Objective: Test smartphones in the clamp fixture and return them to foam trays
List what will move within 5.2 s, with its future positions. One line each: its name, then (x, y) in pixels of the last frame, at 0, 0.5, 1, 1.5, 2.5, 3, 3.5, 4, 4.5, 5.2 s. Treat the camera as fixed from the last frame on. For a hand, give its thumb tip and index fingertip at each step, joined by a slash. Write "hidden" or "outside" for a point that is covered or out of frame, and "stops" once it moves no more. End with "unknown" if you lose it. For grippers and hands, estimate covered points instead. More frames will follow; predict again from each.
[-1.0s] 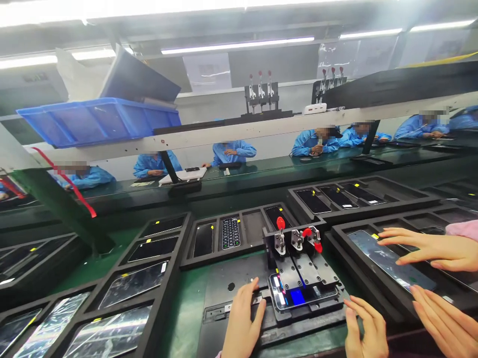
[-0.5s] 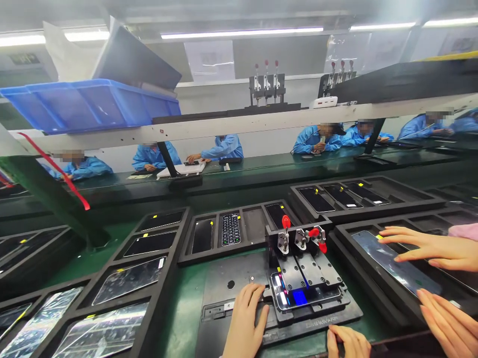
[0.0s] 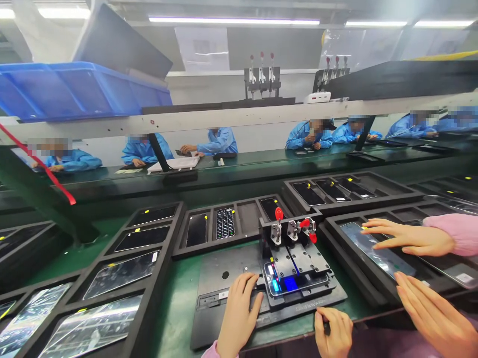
smartphone with protective film and yellow tab: (296, 280) (296, 280) (296, 280) (267, 283) (217, 298) (218, 297) (217, 298) (218, 297) (220, 296) (235, 292)
black sliding phone carriage: (299, 293) (299, 293) (299, 293) (269, 299) (204, 332) stops
left hand: (257, 295)/(260, 278) (258, 286)/(262, 280) (256, 287)/(264, 274) (228, 293)/(237, 278) (175, 314)/(181, 298) (174, 314)/(180, 300) (174, 315)/(181, 302) (173, 315)/(180, 301) (173, 315)/(181, 302) (192, 311)/(196, 297)

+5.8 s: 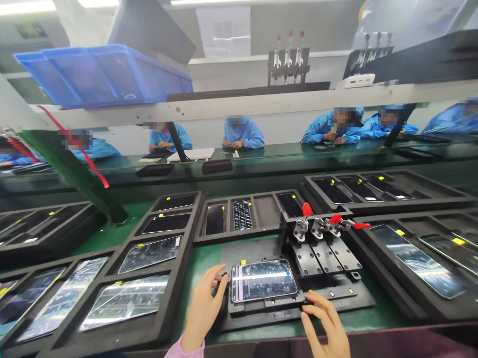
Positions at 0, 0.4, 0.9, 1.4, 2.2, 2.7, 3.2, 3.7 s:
smartphone with protective film and yellow tab: (263, 280) (263, 280) (263, 280) (263, 280) (282, 278) stops
black sliding phone carriage: (265, 299) (265, 299) (265, 299) (265, 299) (284, 296) stops
left hand: (226, 277)/(227, 267) (247, 259)/(248, 264) (239, 272)/(241, 277) (225, 279)/(223, 270) (243, 285)/(247, 270) (255, 298)/(259, 279) (266, 309)/(257, 275) (262, 288)/(261, 285)
right hand: (307, 317)/(306, 311) (310, 319)/(308, 313) (304, 306)/(304, 293) (274, 311)/(270, 308) (284, 309)/(285, 306) (293, 306)/(294, 307) (290, 299)/(295, 300) (304, 275)/(309, 258)

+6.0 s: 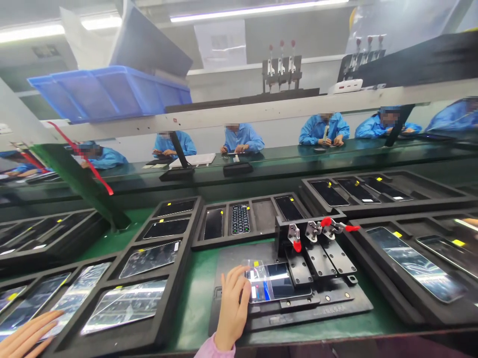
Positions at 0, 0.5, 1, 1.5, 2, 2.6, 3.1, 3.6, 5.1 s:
smartphone with protective film and yellow tab: (278, 282) (278, 282) (278, 282) (278, 282) (278, 282) (278, 282) (278, 282) (278, 281) (291, 281)
black sliding phone carriage: (280, 300) (280, 300) (280, 300) (280, 300) (280, 300) (280, 300) (280, 300) (280, 300) (298, 298)
red-handled toggle clamp: (295, 240) (295, 240) (295, 240) (296, 239) (296, 239) (296, 240) (296, 239) (295, 225) (295, 225)
left hand: (247, 285)/(253, 291) (245, 283)/(251, 292) (245, 284)/(251, 291) (246, 284)/(251, 292) (246, 284)/(250, 293) (245, 284)/(250, 292) (245, 285)/(249, 291) (248, 279)/(254, 287) (271, 283)/(273, 288)

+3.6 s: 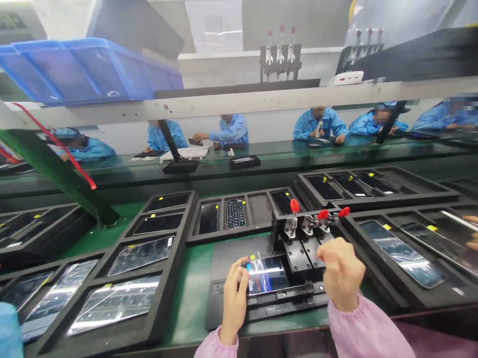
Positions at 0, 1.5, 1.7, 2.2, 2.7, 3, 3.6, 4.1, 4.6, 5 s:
smartphone with protective film and yellow tab: (273, 274) (287, 274) stops
black sliding phone carriage: (276, 292) (293, 290) stops
left hand: (245, 273)/(250, 282) (268, 276)/(270, 281) (267, 276)/(270, 281) (266, 275)/(271, 273) (265, 275)/(268, 278) stops
right hand: (324, 251)/(321, 264) (319, 259)/(313, 238) (317, 257)/(311, 240) (351, 284)/(332, 262) (373, 317)/(357, 303) (366, 314)/(355, 306) (356, 308)/(349, 304) (351, 300)/(344, 296) (333, 263)/(333, 260) (309, 241)/(320, 250)

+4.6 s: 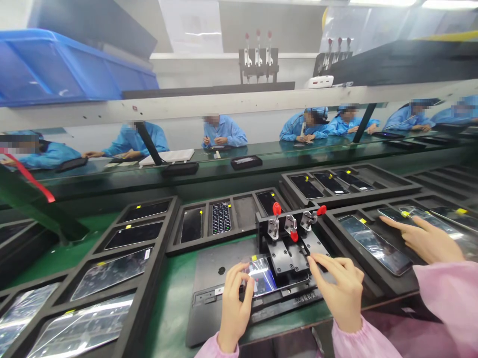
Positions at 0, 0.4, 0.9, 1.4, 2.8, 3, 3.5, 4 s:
smartphone with protective film and yellow tab: (272, 276) (272, 276) (273, 274) (294, 272) stops
black sliding phone carriage: (279, 292) (279, 292) (281, 290) (297, 285) stops
left hand: (250, 282)/(252, 287) (250, 281)/(252, 285) (255, 278)/(257, 286) (265, 269)/(266, 278) (268, 274)/(273, 275) (268, 275)/(271, 270) (258, 274)/(258, 268) (253, 288)/(256, 269)
right hand: (314, 261)/(313, 258) (292, 241)/(303, 248) (316, 242)/(325, 259) (380, 241)/(348, 242) (357, 295)/(352, 279) (354, 294)/(349, 286) (354, 296)/(350, 290) (355, 298)/(350, 291)

